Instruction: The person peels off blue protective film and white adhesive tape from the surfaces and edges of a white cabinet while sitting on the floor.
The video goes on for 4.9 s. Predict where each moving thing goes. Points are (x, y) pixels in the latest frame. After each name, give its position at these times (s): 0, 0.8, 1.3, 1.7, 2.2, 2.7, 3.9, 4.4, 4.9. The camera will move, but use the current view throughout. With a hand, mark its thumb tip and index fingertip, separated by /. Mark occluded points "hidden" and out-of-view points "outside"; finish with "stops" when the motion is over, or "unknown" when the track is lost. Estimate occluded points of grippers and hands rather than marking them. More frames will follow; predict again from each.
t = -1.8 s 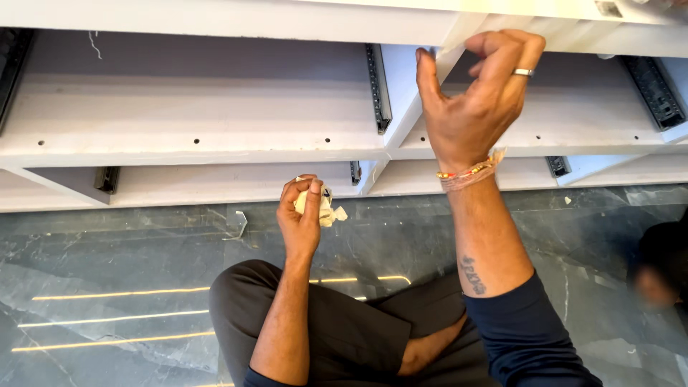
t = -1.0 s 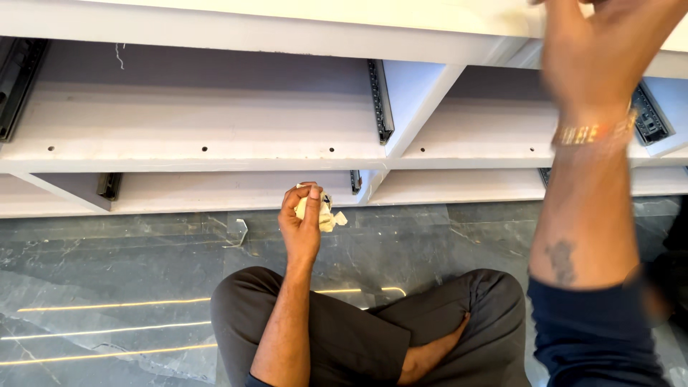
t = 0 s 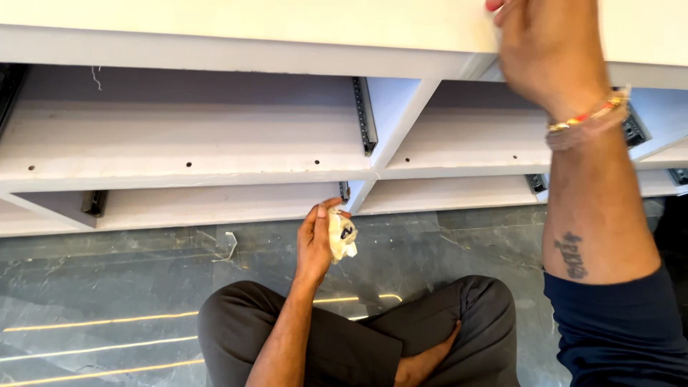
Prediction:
crumpled ball of masking tape: (341, 234) (344, 233) (356, 220) (359, 239) (356, 234) (356, 236) (369, 243) stops
strip of masking tape: (483, 52) (482, 41) (365, 244) hidden hidden hidden hidden hidden hidden
strip of masking tape: (517, 57) (517, 57) (517, 57) (517, 57) (513, 53) (501, 87) hidden hidden hidden
left hand: (324, 206)/(341, 200) (337, 210)/(347, 199) (345, 241)/(355, 204) (362, 223)/(364, 203) (366, 221)/(364, 199) (363, 221)/(366, 207) (373, 225)/(373, 206) (370, 226)/(375, 211) (368, 227)/(376, 217)
right hand: outside/(499, 10) (505, 16)/(508, 23) (376, 255)/(370, 254) (553, 69)/(531, 68) (527, 15)/(531, 28) (541, 86)/(540, 86) (584, 20)/(565, 42) (566, 42)/(561, 41) unknown

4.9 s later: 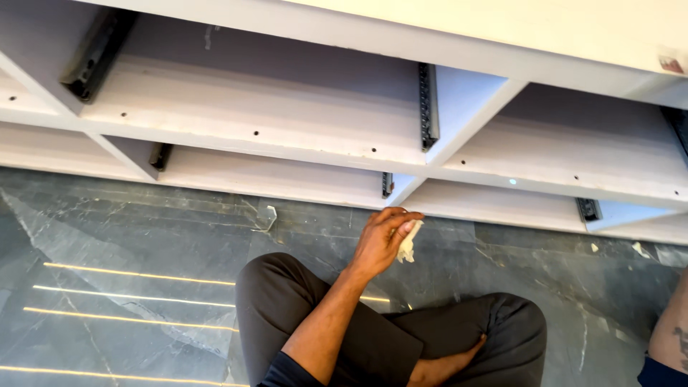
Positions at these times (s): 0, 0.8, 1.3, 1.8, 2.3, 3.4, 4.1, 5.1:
crumpled ball of masking tape: (407, 241) (408, 240) (416, 226) (427, 273) (439, 291) (430, 297) stops
tape strip with dark printed patch: (671, 65) (628, 107) (442, 266) (443, 271) hidden hidden hidden hidden
left hand: (411, 223)/(420, 215) (412, 223)/(418, 216) (414, 225)/(416, 206) (440, 266)/(448, 244) (451, 309)/(446, 265) (550, 47)/(552, 43) (421, 30)/(421, 19) (365, 114)/(364, 120)

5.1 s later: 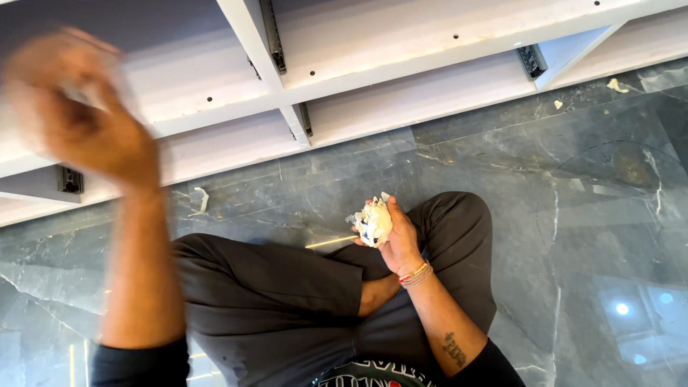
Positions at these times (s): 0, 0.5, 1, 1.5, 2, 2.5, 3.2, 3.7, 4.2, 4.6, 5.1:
crumpled ball of masking tape: (372, 221) (370, 224) (367, 224) (369, 222) (369, 220) (363, 223) (367, 204) (368, 214) (369, 215) (372, 258) (371, 238)
left hand: (150, 75)/(147, 84) (297, 114)/(279, 123) (306, 131)/(286, 134) (310, 137)/(290, 140) (343, 181)/(330, 173) (371, 228)/(361, 206) (364, 201)/(364, 190) (370, 207)/(368, 193) (374, 206)/(372, 191) (370, 233)/(385, 216) (355, 215)/(354, 190)
right hand: (393, 199)/(367, 204) (387, 201)/(363, 207) (384, 201)/(360, 207) (383, 200)/(361, 206) (390, 199)/(366, 199) (395, 189)/(368, 187) (392, 262)/(380, 205) unknown

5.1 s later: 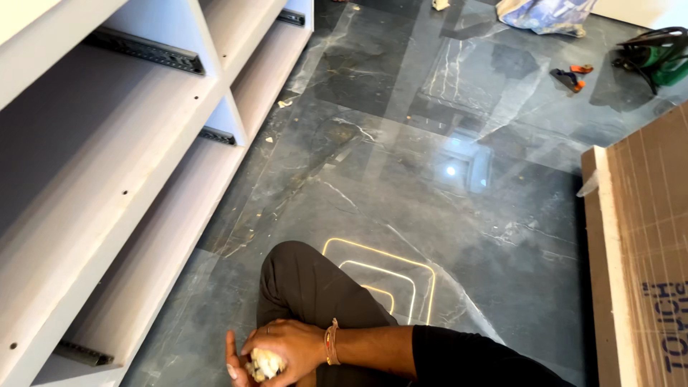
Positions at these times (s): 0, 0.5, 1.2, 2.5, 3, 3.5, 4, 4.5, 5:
crumpled ball of masking tape: (265, 363) (257, 346) (255, 343) (244, 358) (242, 350) (252, 352) (249, 356) (227, 349) (236, 357)
left hand: (236, 365)/(215, 348) (289, 352)/(231, 330) (256, 336)/(236, 321) (189, 374)/(207, 341) (259, 335)/(215, 325) (233, 339)/(244, 338) (210, 354)/(229, 334) (179, 382)/(202, 342) (212, 352)/(222, 339)
right hand: (265, 385)/(247, 352) (243, 331)/(249, 335) (251, 303)/(238, 331) (225, 373)/(226, 359) (228, 304)/(210, 326) (226, 306)/(197, 331) (218, 332)/(199, 334) (209, 365)/(211, 355) (204, 355)/(215, 352)

